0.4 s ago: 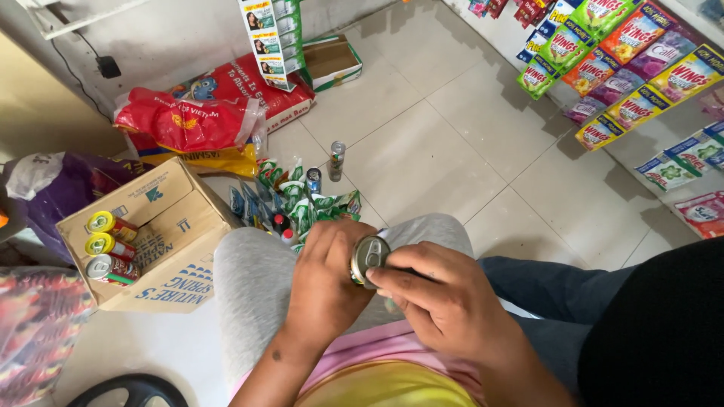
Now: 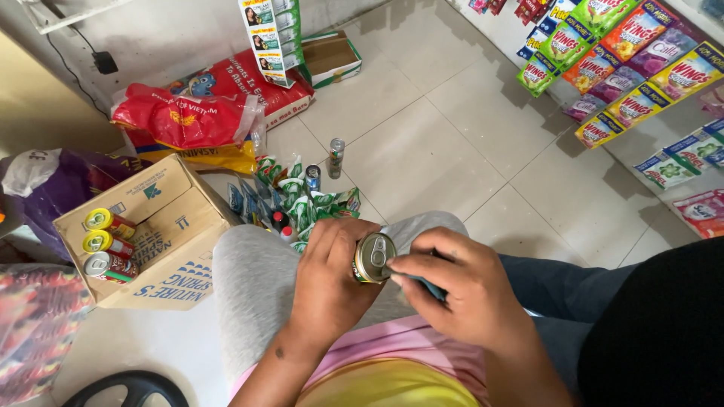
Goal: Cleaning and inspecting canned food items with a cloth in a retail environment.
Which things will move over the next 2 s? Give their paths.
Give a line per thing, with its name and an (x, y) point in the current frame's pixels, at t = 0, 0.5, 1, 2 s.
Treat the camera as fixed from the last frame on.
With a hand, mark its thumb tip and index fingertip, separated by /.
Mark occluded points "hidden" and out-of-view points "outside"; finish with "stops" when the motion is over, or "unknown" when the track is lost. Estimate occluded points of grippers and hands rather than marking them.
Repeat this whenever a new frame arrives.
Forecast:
dark teal cleaning cloth: (428, 286) (423, 262) (411, 283) (411, 298)
right hand: (403, 282)/(396, 265) (402, 256)/(404, 240) (390, 279)/(392, 262) (387, 292)/(382, 276)

